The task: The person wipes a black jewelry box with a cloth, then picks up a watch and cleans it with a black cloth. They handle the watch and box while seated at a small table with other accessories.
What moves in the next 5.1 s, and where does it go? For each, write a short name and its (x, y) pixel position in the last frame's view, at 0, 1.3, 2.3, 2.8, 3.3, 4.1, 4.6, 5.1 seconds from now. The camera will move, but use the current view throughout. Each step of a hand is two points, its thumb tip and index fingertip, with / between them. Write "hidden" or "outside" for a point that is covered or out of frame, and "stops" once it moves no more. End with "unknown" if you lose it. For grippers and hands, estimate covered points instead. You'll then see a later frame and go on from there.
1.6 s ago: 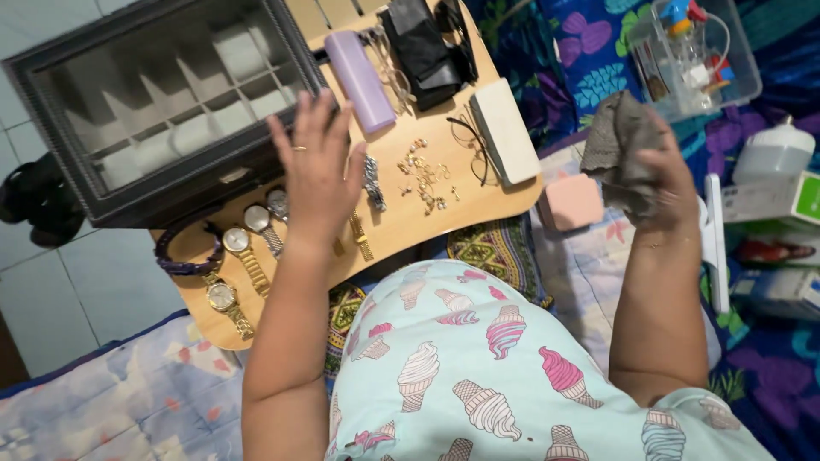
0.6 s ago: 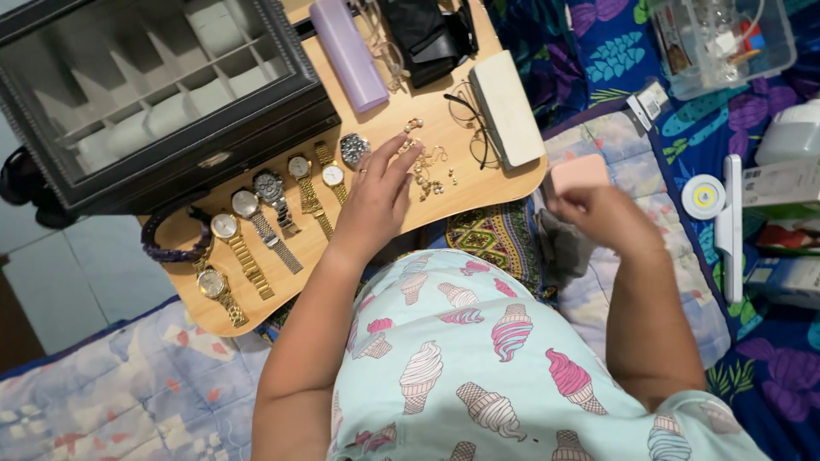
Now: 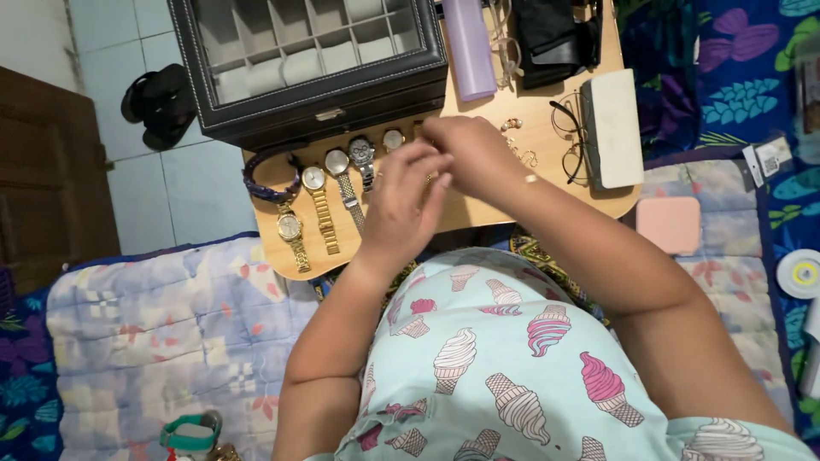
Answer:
gold ring: hidden (414, 178) (452, 194) (536, 127) (528, 141) (524, 144) stops
thin gold chain bracelet: (529, 179) hidden hidden hidden hidden (537, 193) (527, 202) (517, 211)
left hand: (452, 180)/(449, 160) (408, 177)/(441, 135) (331, 149)/(443, 113) (389, 137)/(449, 110) (418, 145)/(467, 134) (522, 212)/(513, 198) (503, 196)/(494, 193) (485, 216)/(486, 212)
right hand: (428, 156)/(432, 144) (477, 91)/(459, 87) (461, 200)/(458, 184) (539, 141)/(541, 119) (530, 152)/(534, 133) (509, 71)/(494, 72) (429, 118)/(418, 126) (408, 197)/(406, 211)

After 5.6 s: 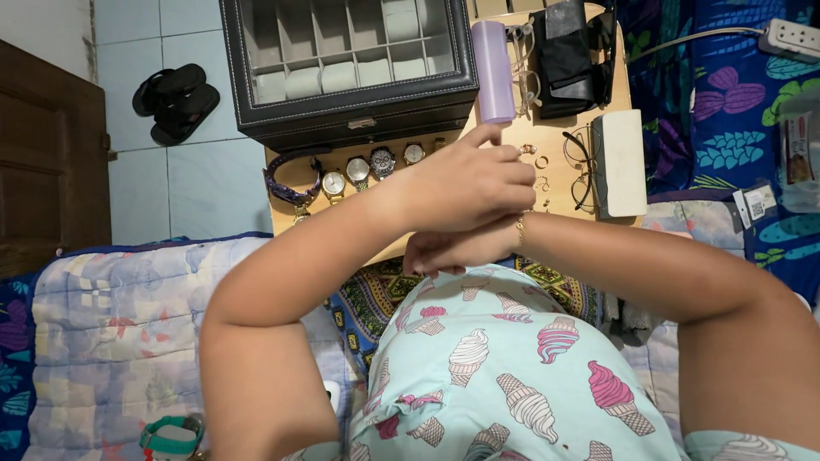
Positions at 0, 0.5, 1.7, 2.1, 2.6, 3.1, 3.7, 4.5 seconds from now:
thin gold chain bracelet: (519, 230) (518, 259) (516, 247) (515, 240) (514, 241) (511, 233) (505, 175) (469, 168)
left hand: (510, 215)/(510, 209) (501, 241)/(530, 232) (488, 233)/(501, 232) (490, 220)/(504, 220) (488, 224)/(502, 221) (487, 213)/(500, 214) (496, 168)/(503, 164) (461, 118)/(463, 114)
right hand: (420, 265)/(420, 273) (430, 314)/(415, 312) (418, 308)/(403, 317) (417, 298)/(402, 305) (414, 301)/(399, 307) (413, 290)/(398, 297) (510, 244)/(497, 230) (492, 213)/(479, 207)

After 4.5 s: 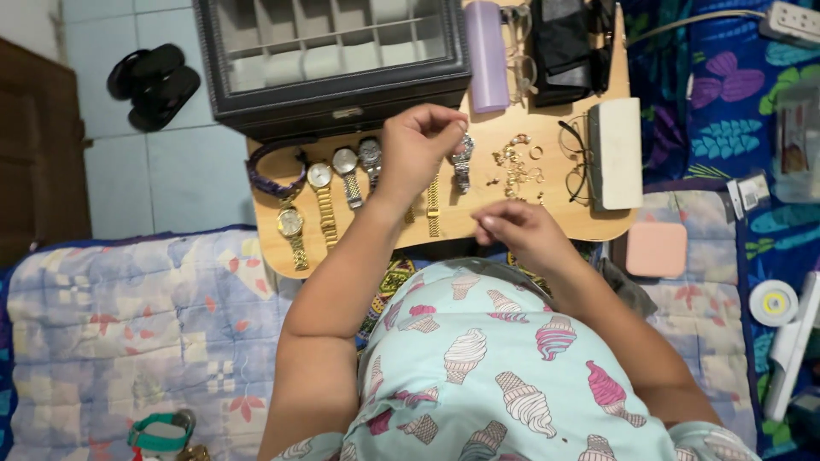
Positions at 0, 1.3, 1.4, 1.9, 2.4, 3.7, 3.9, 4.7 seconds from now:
thin gold chain bracelet: (471, 175) (576, 164) (577, 164) (558, 178) stops
black cleaning cloth: (562, 44) (562, 44) (562, 44) (562, 44) (562, 44) (534, 133) (508, 175) (450, 189)
left hand: (465, 125)/(468, 121) (568, 123)/(586, 114) (567, 122)/(587, 113) (472, 154)/(482, 142) (419, 193)/(428, 176) (482, 177)/(471, 150) (494, 200)/(493, 176) (436, 181)/(438, 181)
right hand: (493, 220)/(479, 214) (578, 216)/(583, 204) (578, 218)/(582, 207) (603, 348)/(626, 349) (568, 451)/(563, 420) (563, 109)/(563, 112) (520, 145)/(515, 158) (464, 193)/(472, 173)

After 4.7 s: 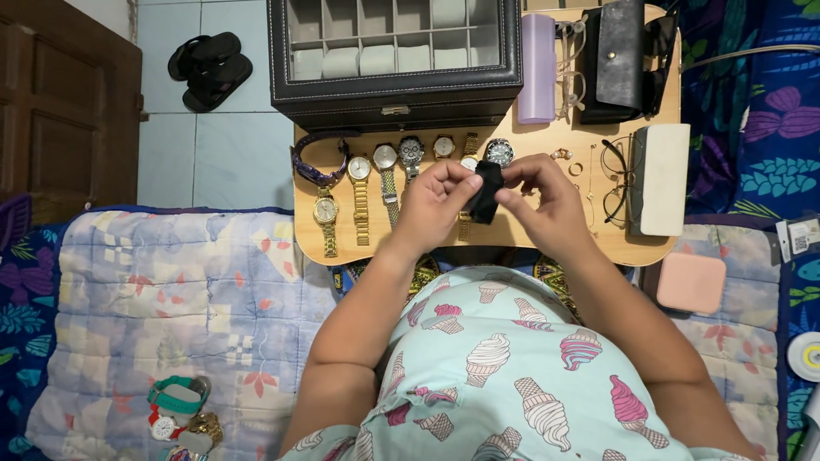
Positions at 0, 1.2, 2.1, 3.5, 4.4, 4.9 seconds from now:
black cleaning cloth: (486, 191) (533, 158) (599, 157) (527, 154) (546, 150) (514, 184)
large silver watch with black dial: (498, 152) hidden (514, 158) (522, 181) (518, 175) hidden
left hand: (472, 182)/(473, 182) (504, 152)/(498, 130) (525, 175)/(497, 152) (524, 203)/(526, 172) (515, 202)/(518, 164) (517, 220)/(520, 210)
right hand: (500, 197)/(510, 176) (586, 145)/(589, 145) (653, 146)/(653, 146) (529, 163)/(528, 154) (561, 158)/(551, 145) (529, 179)/(537, 160)

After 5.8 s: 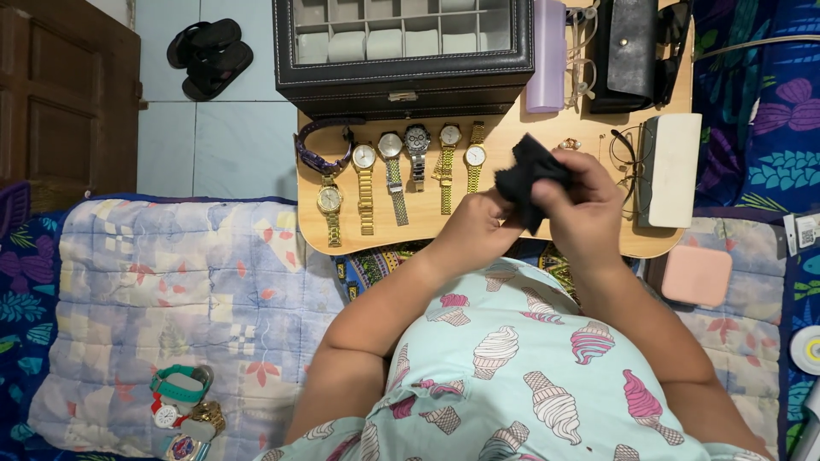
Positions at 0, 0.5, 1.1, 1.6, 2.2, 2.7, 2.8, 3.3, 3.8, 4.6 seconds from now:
black cleaning cloth: (529, 178) (528, 175) (534, 172) (520, 184) (521, 193) (526, 189) (530, 187) (523, 184) (529, 191) (531, 185)
left hand: (527, 219)/(532, 213) (519, 222)/(525, 215) (518, 222)/(532, 196) (504, 228)/(509, 225) (513, 228)/(517, 224) (519, 226)/(522, 220) (522, 226)/(529, 212) (515, 219)/(527, 201) (520, 226)/(535, 206) (514, 231)/(524, 220)
right hand: (544, 187)/(553, 161) (526, 201)/(541, 153) (538, 188)/(540, 157) (528, 195)/(533, 167) (542, 179)/(540, 165) (548, 173)/(541, 161) (556, 173)/(541, 165) (544, 197)/(539, 155) (558, 194)/(546, 162) (545, 175)/(541, 164)

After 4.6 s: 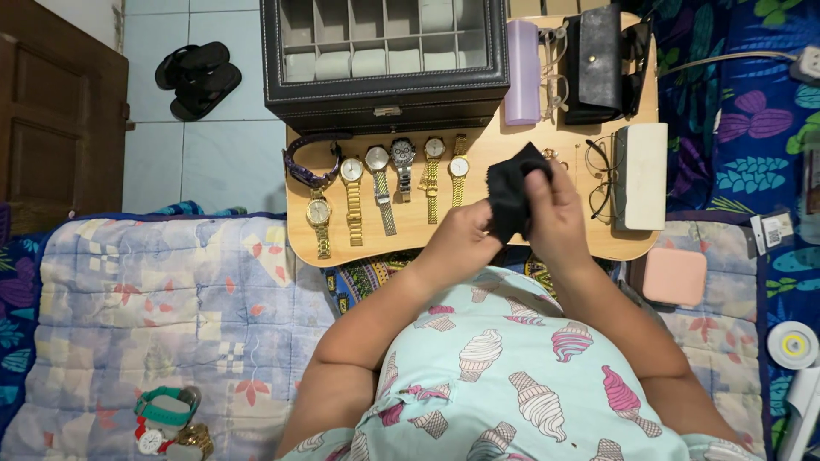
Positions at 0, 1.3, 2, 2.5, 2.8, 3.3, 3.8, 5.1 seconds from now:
black cleaning cloth: (514, 191) (527, 187) (494, 171) (538, 160) (493, 165) (490, 194) (488, 188) (538, 155)
large silver watch with black dial: hidden hidden hidden (520, 188) (499, 196) hidden hidden (517, 187)
left hand: (499, 235)/(508, 225) (505, 231)/(510, 211) (503, 222)/(510, 197) (512, 219)/(513, 171) (508, 213)/(512, 170) (502, 226)/(508, 193) (505, 222)/(511, 185) (508, 217)/(511, 171)
right hand: (527, 181)/(522, 170) (558, 164)/(552, 164) (514, 206)/(506, 184) (551, 172)/(538, 149) (516, 198)/(512, 176) (523, 217)/(509, 201) (512, 216)/(500, 200) (557, 150)/(551, 150)

